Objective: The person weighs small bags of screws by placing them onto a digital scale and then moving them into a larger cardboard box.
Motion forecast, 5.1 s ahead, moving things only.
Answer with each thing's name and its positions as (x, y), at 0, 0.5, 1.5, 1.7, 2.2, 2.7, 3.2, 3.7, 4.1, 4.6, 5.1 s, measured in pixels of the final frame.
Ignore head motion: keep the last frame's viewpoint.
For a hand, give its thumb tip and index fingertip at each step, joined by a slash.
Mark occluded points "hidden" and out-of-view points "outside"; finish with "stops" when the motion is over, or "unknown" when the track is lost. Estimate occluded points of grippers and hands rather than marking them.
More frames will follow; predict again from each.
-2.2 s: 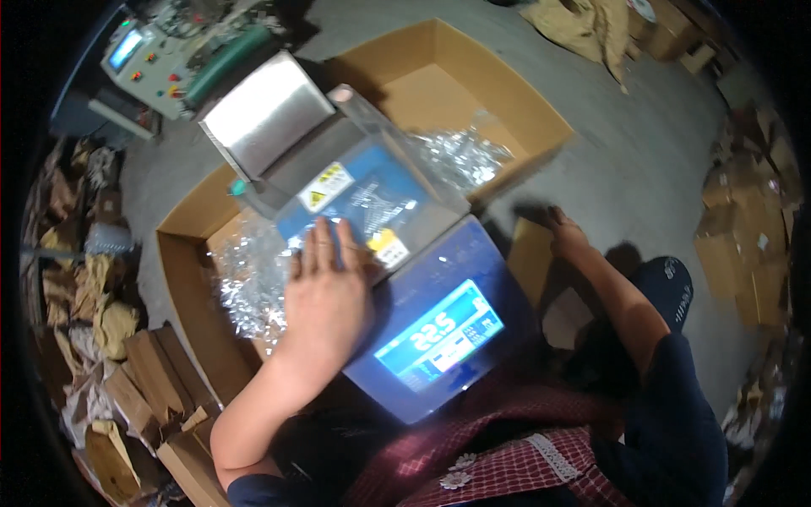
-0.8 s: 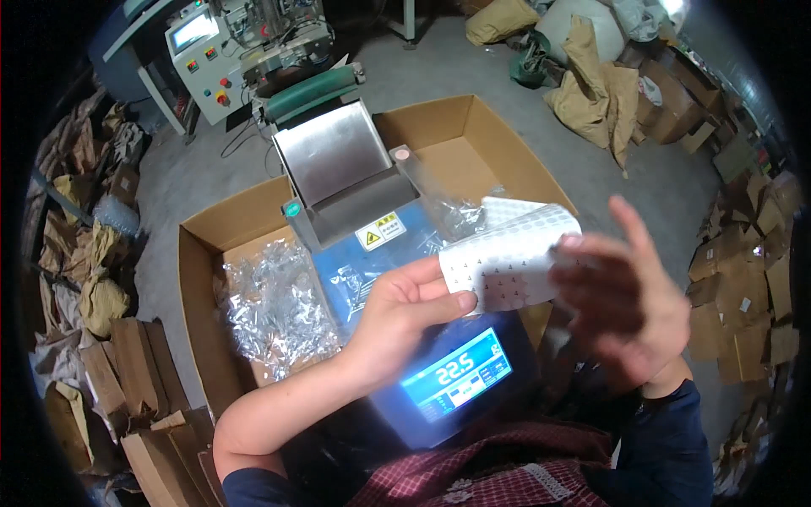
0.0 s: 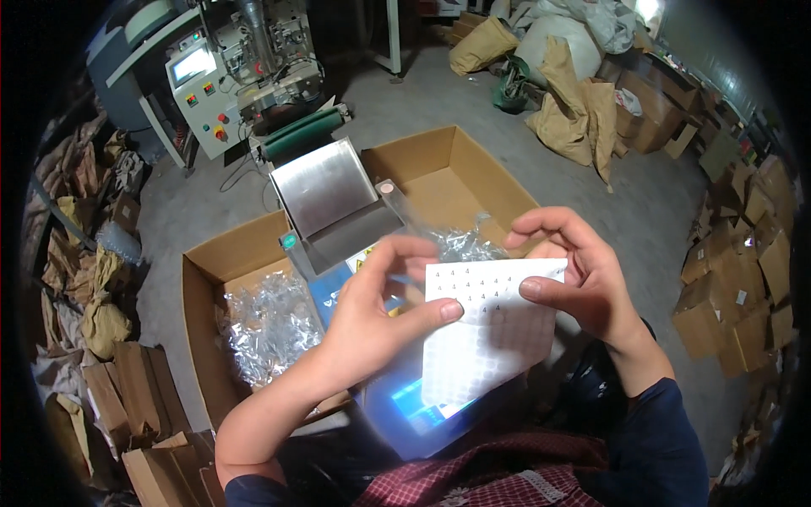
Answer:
white sheet of round stickers: (488, 323) (465, 325) (441, 323) (423, 333) (392, 332) (278, 306) (307, 337) (313, 336) (312, 335) (286, 306) (254, 278)
left hand: (454, 289)/(438, 274) (423, 292)/(398, 310) (422, 279)/(412, 284) (421, 292)/(414, 279) (391, 281)/(381, 273) (257, 261)/(258, 254) (319, 293)/(309, 289) (327, 286)/(324, 282) (326, 284)/(323, 283) (269, 259)/(273, 258) (220, 244)/(236, 247)
right hand: (527, 285)/(518, 228) (523, 280)/(517, 258) (495, 288)/(492, 239) (489, 286)/(484, 247) (475, 269)/(472, 260) (421, 271)/(422, 268) (410, 265)/(404, 250) (384, 286)/(380, 261) (387, 273)/(387, 258) (379, 269)/(379, 259) (376, 288)/(373, 272)

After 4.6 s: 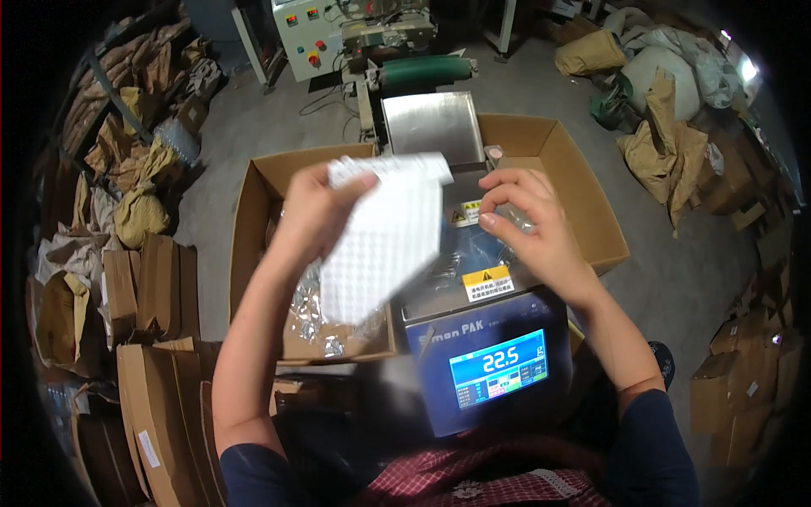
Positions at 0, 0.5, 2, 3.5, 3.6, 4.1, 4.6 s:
white sheet of round stickers: (383, 231) (349, 193) hidden (466, 227) (468, 228) stops
left hand: (374, 178)/(375, 180) (321, 148)/(334, 158) unknown
right hand: (490, 224)/(494, 215) (465, 246)/(468, 228) (294, 317)/(290, 312) (470, 207)/(471, 187) (469, 205)/(470, 187) (476, 198)/(483, 177) (475, 201)/(482, 184)

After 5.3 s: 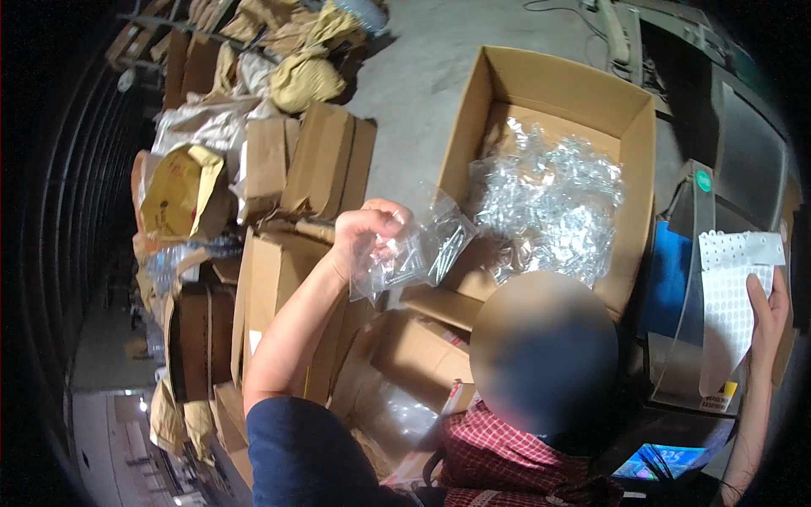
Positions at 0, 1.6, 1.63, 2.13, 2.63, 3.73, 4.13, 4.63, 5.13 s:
white sheet of round stickers: (732, 302) (774, 328) (774, 326) (775, 303) (744, 353) (668, 409) (652, 423) (638, 430) (647, 435)
bunch of clear screw bags: (408, 253) (366, 369) (364, 372) (382, 393) hidden hidden hidden hidden hidden
left hand: (388, 226)/(397, 230) (326, 283)/(355, 351) (328, 293)/(356, 353) (355, 394)/(400, 355) (410, 428)/(434, 397) (703, 375)/(688, 378) (691, 383)/(681, 385) (679, 402)/(687, 385) (671, 426)/(693, 388)
right hand: (753, 283)/(755, 257) (755, 271)/(738, 266) (755, 272)/(738, 266) (748, 278)/(735, 267) (759, 327)/(749, 312) (728, 378)/(739, 360) (717, 384)/(724, 371) (724, 384)/(732, 376) (745, 348)/(753, 331)

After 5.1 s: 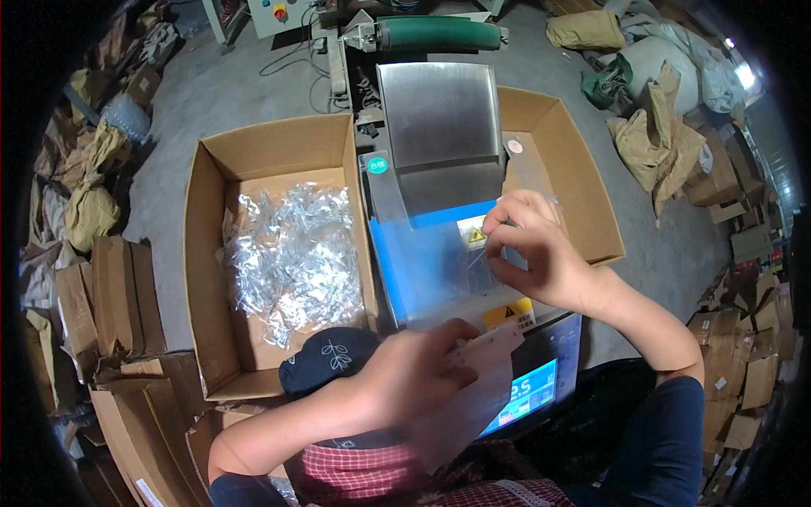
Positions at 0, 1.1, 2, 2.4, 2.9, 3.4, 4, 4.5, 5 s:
white sheet of round stickers: (471, 390) (396, 398) (505, 274) (501, 278) (503, 294) stops
small clear bag of screws: hidden hidden hidden (269, 242) (294, 217) (280, 222) (282, 209) (270, 217) (272, 249)
small clear bag of screws: hidden hidden hidden hidden (332, 220) (401, 205) (373, 221) (374, 236) (361, 269)
left hand: (469, 374)/(470, 332) (429, 426)/(415, 361) (305, 263)/(292, 243) (269, 239)/(268, 243) (285, 229)/(286, 222) (250, 232)/(272, 232) (242, 254)/(245, 220) (230, 271)/(230, 224) (233, 292)/(237, 229)
right hand: (509, 264)/(502, 247) (397, 388)/(322, 332) (526, 236)/(507, 185) (523, 238)/(501, 200) (367, 210)/(350, 173) (360, 163)/(351, 160) (311, 177)/(311, 176) (309, 175)/(310, 182) (292, 219)/(297, 231)

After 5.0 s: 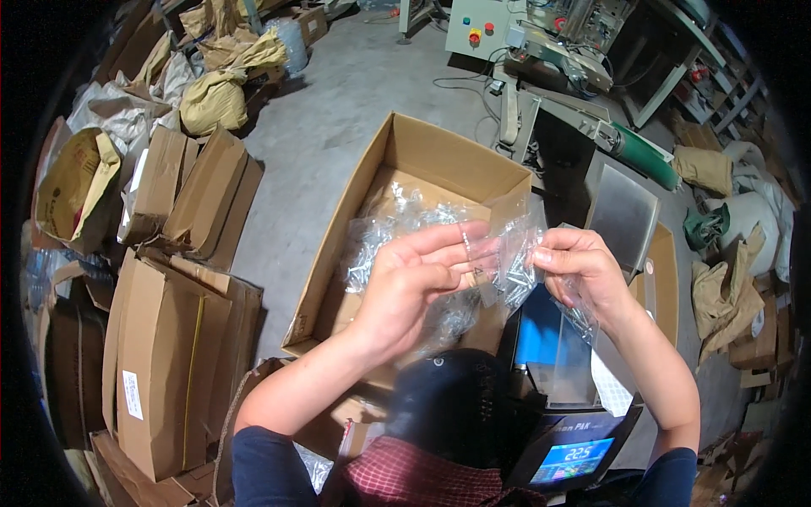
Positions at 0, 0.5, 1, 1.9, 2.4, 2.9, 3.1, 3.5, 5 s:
bunch of clear screw bags: hidden hidden hidden hidden (419, 203) (459, 208) (433, 214) (336, 304) (257, 458)
left hand: (460, 278)/(480, 227) (446, 297)/(467, 250) (440, 341)/(426, 245) (409, 260)/(405, 256) (406, 200)/(412, 194) (450, 198)/(450, 202) (427, 193)/(431, 197) (337, 258)/(321, 289) (227, 397)/(235, 445)
right hand: (540, 251)/(533, 261) (537, 247)/(529, 256) (418, 292)/(422, 289) (557, 276)/(547, 266) (552, 289)/(544, 277) (554, 283)/(545, 279) (559, 281)/(550, 277) (556, 282)/(545, 274) (298, 429)/(296, 425)

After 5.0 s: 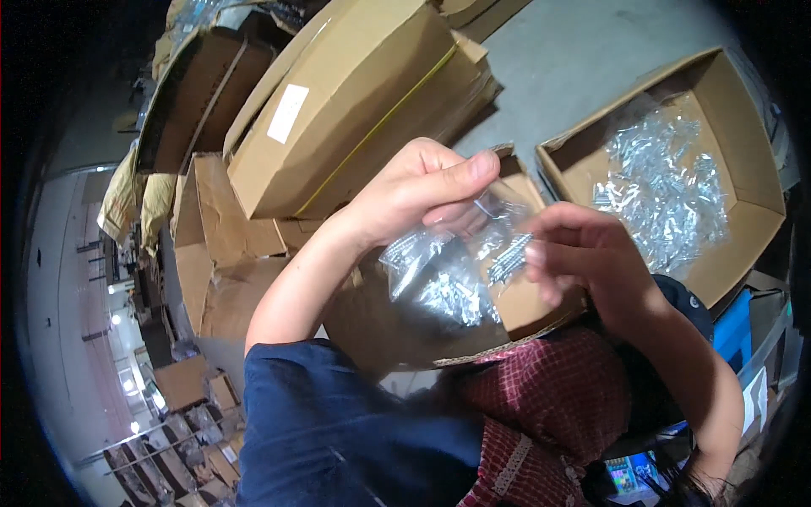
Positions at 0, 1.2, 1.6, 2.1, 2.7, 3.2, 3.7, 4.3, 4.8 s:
bunch of clear screw bags: (450, 251) (436, 285) (435, 275) (458, 283) hidden hidden hidden hidden hidden
left hand: (484, 150)/(430, 218) (411, 313)/(395, 292) (396, 210)/(402, 253) (432, 250)/(444, 269) (444, 278)/(463, 287) (609, 179)/(599, 174) (613, 179)/(601, 182) (609, 143)/(615, 139) (641, 163)/(642, 157)
right hand: (537, 250)/(527, 241) (538, 271)/(540, 267) (538, 256)/(539, 260) (540, 250)/(534, 265) (667, 292)/(655, 286) (692, 472)/(707, 453) (692, 494)/(692, 487) (709, 494)/(726, 477) outside/(696, 489)

